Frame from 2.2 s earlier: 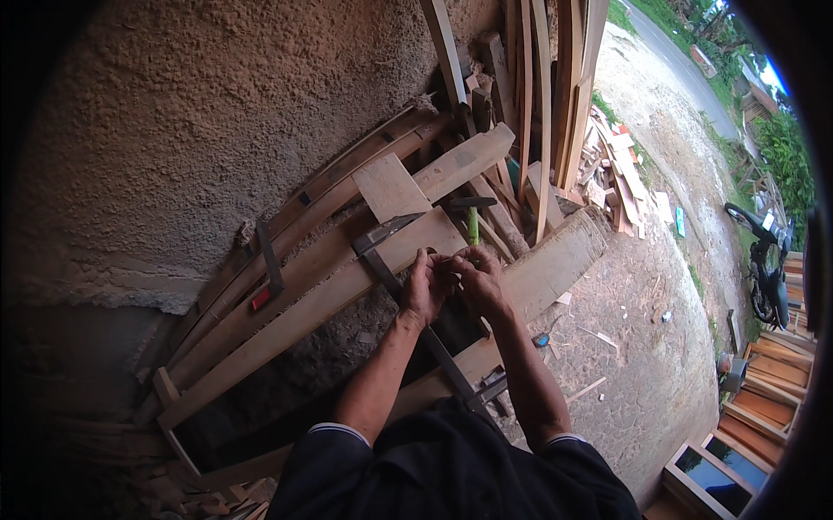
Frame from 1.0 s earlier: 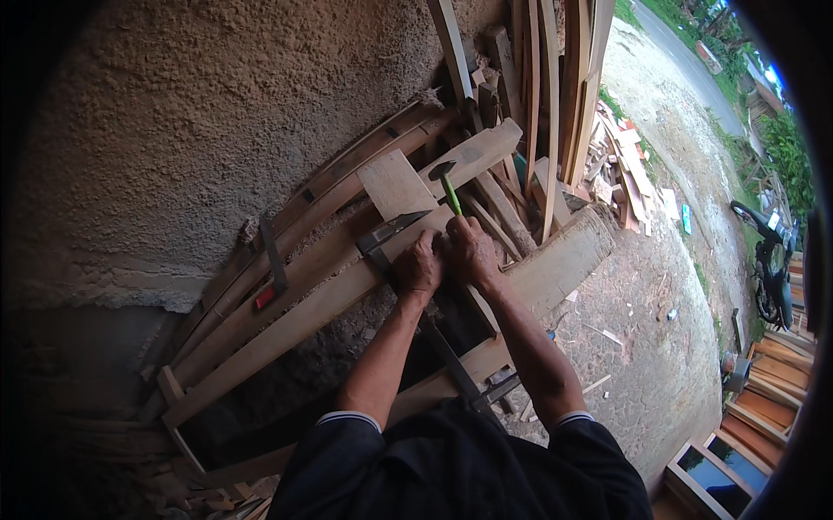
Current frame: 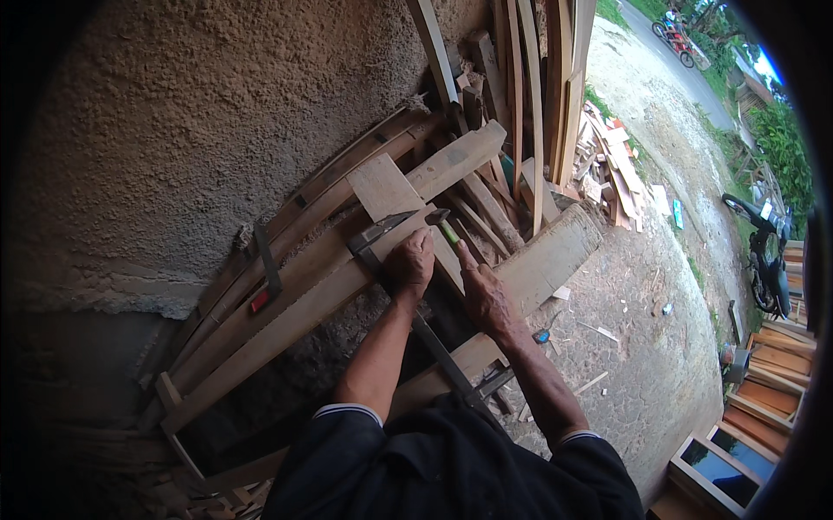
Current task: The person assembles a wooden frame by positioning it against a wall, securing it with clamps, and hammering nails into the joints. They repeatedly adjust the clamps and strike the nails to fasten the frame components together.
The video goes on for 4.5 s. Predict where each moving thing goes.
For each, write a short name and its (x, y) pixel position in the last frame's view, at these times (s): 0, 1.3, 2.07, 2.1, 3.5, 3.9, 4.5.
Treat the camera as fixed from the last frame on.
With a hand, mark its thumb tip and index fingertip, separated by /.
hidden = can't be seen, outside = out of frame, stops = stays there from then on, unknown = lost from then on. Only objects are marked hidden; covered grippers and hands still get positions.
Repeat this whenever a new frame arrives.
hammer with green handle: (450, 234) (454, 234) (448, 232) (449, 232) (565, 273) stops
left hand: (430, 233)/(426, 233) (410, 227)/(403, 234) (410, 226)/(403, 233) (410, 226)/(404, 233) (535, 329)/(554, 313) (500, 326)/(521, 312) (452, 354)/(442, 325)
right hand: (474, 280)/(464, 243) (470, 275)/(463, 235) (472, 275)/(462, 239) (473, 277)/(460, 242) (546, 324)/(531, 313) (541, 326)/(541, 315) (520, 268)/(522, 246)

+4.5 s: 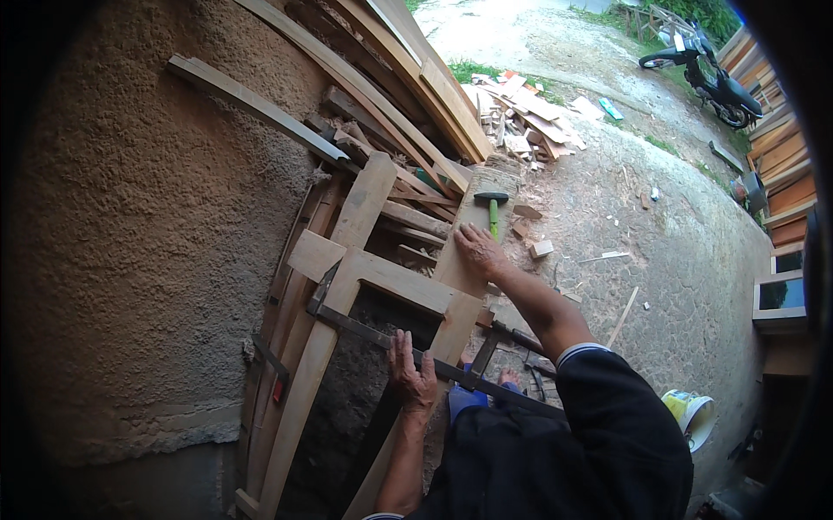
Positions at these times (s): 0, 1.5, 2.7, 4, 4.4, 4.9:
long metal bar clamp: (445, 370) (438, 362) (451, 368) (464, 369) stops
left hand: (431, 353)/(409, 334) (471, 381)/(491, 352) (470, 378)/(489, 352) (445, 353)/(467, 349) (443, 355)/(468, 350) (454, 352)/(470, 351)
right hand: (468, 250)/(458, 232) (509, 351)/(504, 353) (507, 350)/(495, 343) (533, 340)/(522, 342) (545, 337)/(537, 342) (545, 356)/(538, 349)

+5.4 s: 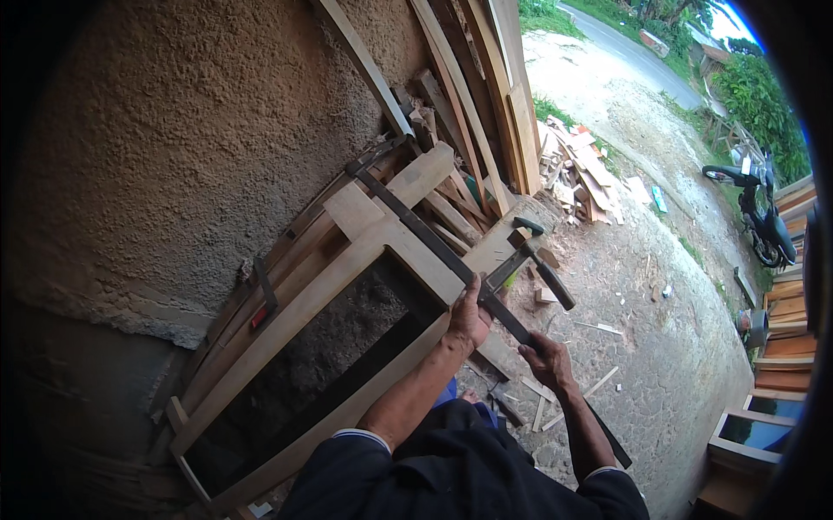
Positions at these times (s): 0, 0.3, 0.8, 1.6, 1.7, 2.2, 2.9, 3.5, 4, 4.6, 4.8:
long metal bar clamp: (479, 290) (497, 262) (494, 257) (479, 225) (462, 226) hidden hidden (505, 256) stops
wooden window frame with glass pane: (312, 373) (312, 373) (312, 373) (297, 396) (293, 394) (277, 417) (279, 413) (263, 470) (210, 452) (231, 457) (262, 423)
left hand: (471, 277)/(484, 276) (435, 317)/(426, 297) (379, 370)/(375, 353) (314, 457)/(330, 452) (309, 459)/(326, 451) (302, 456)/(318, 448) (296, 479)/(307, 463) (266, 514)/(268, 483) outside/(220, 502) (142, 498)/(173, 488) (152, 439)/(184, 442)
right hand: (521, 350)/(527, 340) (519, 289)/(522, 280) (517, 279)/(517, 251) (531, 246)/(533, 225) (484, 255)/(478, 236) (292, 314)/(296, 304) (254, 340)/(274, 329) (319, 444)/(332, 414) (335, 447)/(331, 366) (335, 399)/(342, 335) (384, 366)/(370, 353)

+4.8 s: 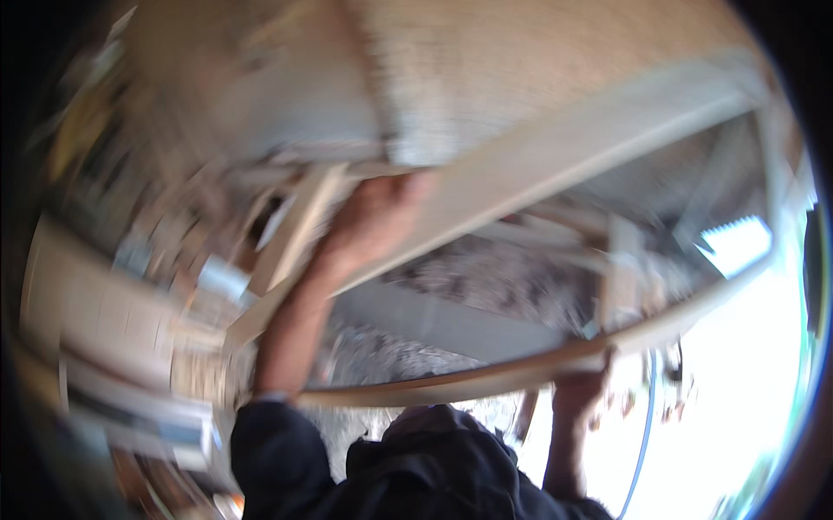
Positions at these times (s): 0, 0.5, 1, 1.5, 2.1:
left hand: (419, 176)/(404, 211) (485, 205)/(450, 211) (505, 211)/(481, 215) (505, 218)/(484, 220) (576, 360)/(592, 335)
right hand: (617, 356)/(599, 337) (540, 363)/(526, 357) (529, 351)/(515, 353) (532, 349)/(518, 353) (613, 384)/(603, 392)

